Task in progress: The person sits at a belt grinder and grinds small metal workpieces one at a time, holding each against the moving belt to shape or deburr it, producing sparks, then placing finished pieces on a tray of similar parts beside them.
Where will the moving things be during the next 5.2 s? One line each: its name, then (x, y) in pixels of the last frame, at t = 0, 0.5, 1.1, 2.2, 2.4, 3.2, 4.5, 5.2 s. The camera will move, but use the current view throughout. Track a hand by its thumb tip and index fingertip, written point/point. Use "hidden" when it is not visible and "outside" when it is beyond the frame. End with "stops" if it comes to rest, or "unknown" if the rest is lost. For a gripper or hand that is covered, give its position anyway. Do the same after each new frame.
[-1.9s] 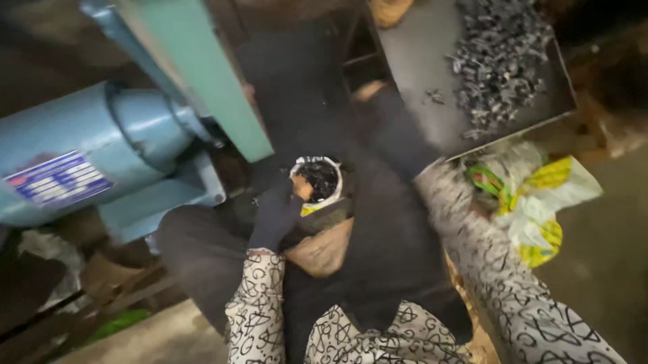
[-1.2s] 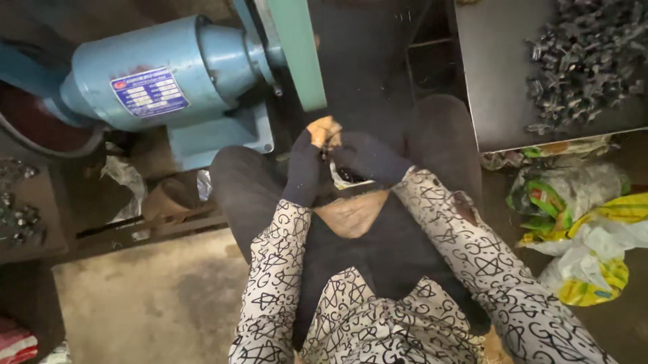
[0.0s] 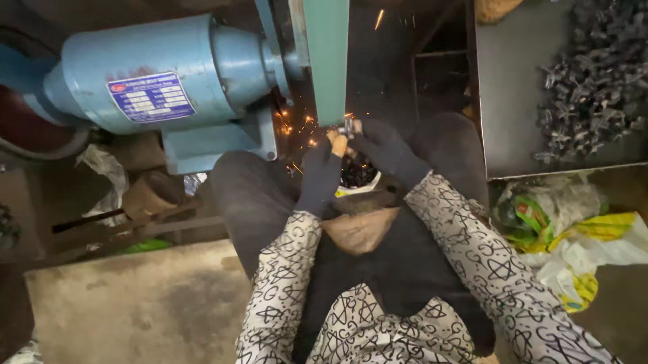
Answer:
small metal workpiece: (346, 127) (337, 127) (349, 147) (352, 137) hidden hidden hidden hidden
left hand: (342, 143)/(344, 139) (328, 135)/(335, 132) (338, 145)/(342, 140) (348, 162)/(343, 145) (356, 186)/(343, 160) (349, 182)/(345, 169) (333, 142)/(332, 136) (338, 142)/(342, 133)
right hand: (351, 140)/(344, 134) (345, 133)/(344, 133) (366, 154)/(360, 140) (393, 130)/(396, 118) (525, 56)/(556, 32) (556, 24)/(575, 26) (342, 145)/(344, 147) (351, 145)/(346, 143)

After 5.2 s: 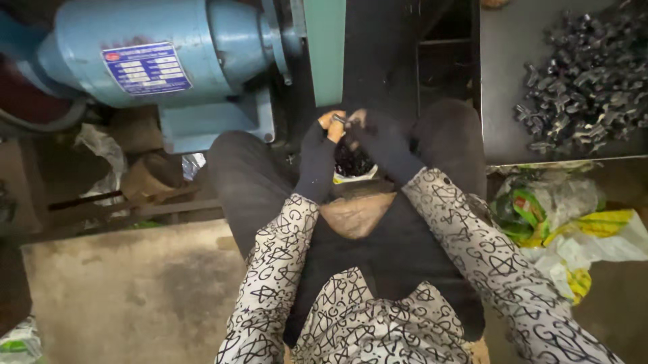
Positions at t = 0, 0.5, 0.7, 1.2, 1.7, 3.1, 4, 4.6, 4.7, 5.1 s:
small metal workpiece: (342, 120) (346, 115) (354, 113) (339, 114) (345, 108) hidden hidden hidden hidden hidden
small metal workpiece: hidden hidden hidden hidden hidden (331, 112) (345, 117) (340, 114) (347, 112) (350, 127)
left hand: (337, 124)/(341, 116) (336, 122)/(331, 119) (339, 121)/(341, 115) (327, 124)/(320, 116) (336, 124)/(336, 120) (326, 123)/(332, 114) (337, 127)/(337, 116) stops
right hand: (349, 128)/(344, 126) (353, 117)/(354, 119) (361, 120)/(359, 112) (344, 121)/(338, 121) (356, 118)/(352, 112) (338, 128)/(334, 128) (349, 127)/(346, 124) (351, 111)/(352, 111) (355, 112)/(356, 113) (358, 132)/(353, 117)

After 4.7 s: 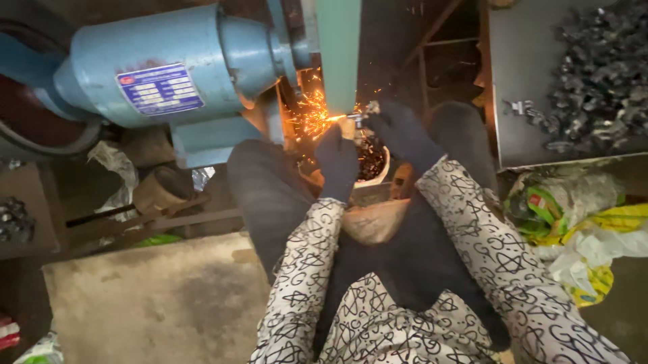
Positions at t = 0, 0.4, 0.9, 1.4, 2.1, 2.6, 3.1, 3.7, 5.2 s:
small metal workpiece: (357, 119) (361, 134) (347, 118) (365, 113) (356, 134) (60, 209) hidden hidden hidden
small metal workpiece: (520, 107) (520, 107) (520, 107) (520, 107) (520, 107) hidden hidden (476, 70) (348, 128)
left hand: (347, 122)/(348, 124) (349, 135)/(351, 126) (333, 128)/(324, 118) (352, 128)/(347, 116) (350, 145)/(349, 133) (74, 206)/(89, 189) (393, 184)/(392, 171) (374, 153)/(382, 154) (341, 134)/(337, 137)
right hand: (365, 119)/(366, 120) (370, 139)/(365, 124) (353, 125)/(349, 121) (373, 121)/(364, 119) (369, 143)/(360, 139) (368, 147)/(363, 149) (483, 119)/(491, 109) (484, 77)/(472, 70) (352, 138)/(344, 135)

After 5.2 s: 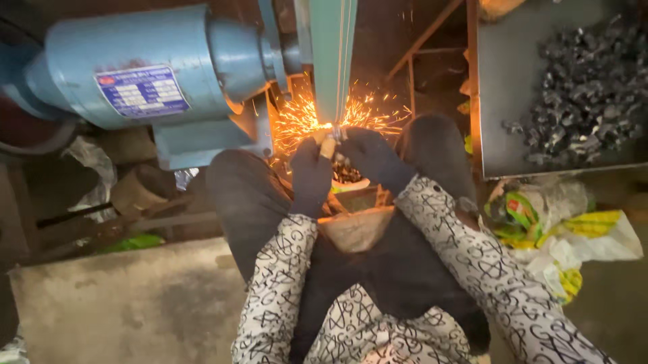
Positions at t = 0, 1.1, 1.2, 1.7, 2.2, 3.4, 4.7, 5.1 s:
small metal workpiece: (514, 128) (514, 128) (514, 128) (514, 128) (514, 128) hidden (336, 131) (345, 125)
left hand: (330, 140)/(326, 142) (327, 132)/(331, 127) (329, 131)/(332, 129) (335, 139)/(336, 132) (325, 132)/(322, 133) (376, 183)/(390, 183) (328, 139)/(330, 130) (338, 138)/(338, 141)
right hand: (341, 145)/(333, 140) (344, 132)/(340, 127) (345, 130)/(343, 127) (357, 151)/(351, 139) (340, 131)/(336, 130) (499, 115)/(509, 100) (339, 144)/(335, 141) (348, 132)/(340, 126)

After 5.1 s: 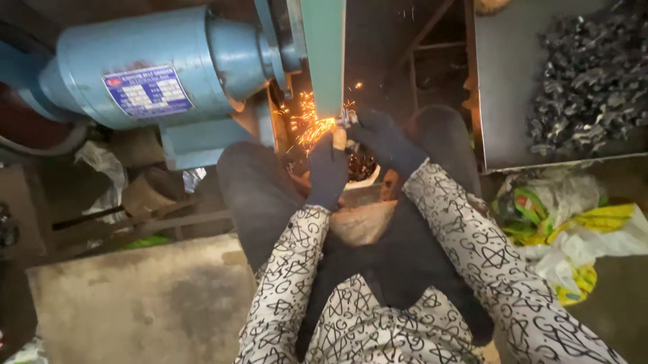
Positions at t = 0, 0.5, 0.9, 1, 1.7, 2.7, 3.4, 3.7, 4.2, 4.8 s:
small metal workpiece: (345, 120) (344, 132) (345, 124) (351, 122) (345, 140) hidden hidden hidden hidden hidden
small metal workpiece: hidden hidden hidden hidden hidden hidden (394, 113) (326, 152) (333, 124) (341, 124)
left hand: (339, 135)/(339, 137) (331, 134)/(338, 127) (331, 129)/(332, 130) (338, 129)/(337, 129) (334, 142)/(330, 129) (361, 177)/(348, 167) (350, 142)/(363, 145) (311, 135)/(321, 127) (326, 136)/(327, 129) (333, 138)/(330, 130)
right hand: (349, 128)/(341, 123) (347, 137)/(344, 136) (351, 124)/(352, 124) (357, 125)/(356, 126) (347, 144)/(342, 147) (516, 34)/(536, 18) (414, 107)/(407, 93) (335, 159)/(334, 161) (337, 136)/(340, 135) (348, 132)/(341, 132)

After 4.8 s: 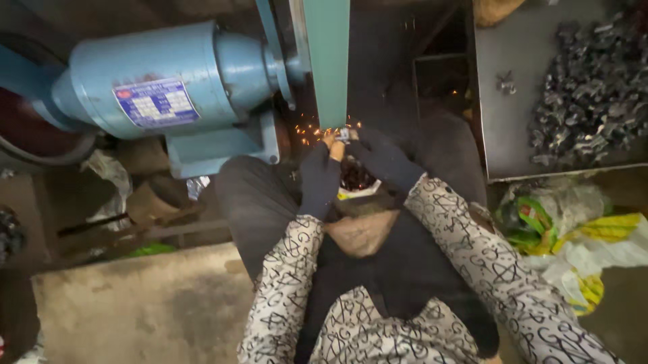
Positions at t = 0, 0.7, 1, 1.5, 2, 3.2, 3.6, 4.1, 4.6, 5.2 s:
small metal workpiece: (506, 84) (506, 84) (506, 84) (506, 84) (506, 84) (417, 93) (344, 161) (344, 163) (340, 134) (347, 131)
left hand: (335, 148)/(333, 140) (336, 147)/(345, 140) (328, 139)/(332, 137) (347, 150)/(345, 139) (334, 149)/(329, 137) (356, 159)/(363, 159) (327, 154)/(326, 148) (343, 156)/(333, 140) (332, 143)/(333, 138) (342, 147)/(342, 145)
right hand: (350, 142)/(343, 142) (349, 153)/(342, 154) (347, 135)/(349, 131) (363, 147)/(359, 133) (351, 151)/(345, 154) (408, 99)/(416, 90) (344, 175)/(341, 168) (345, 172)/(347, 174) (342, 145)/(338, 147) (351, 137)/(348, 134)

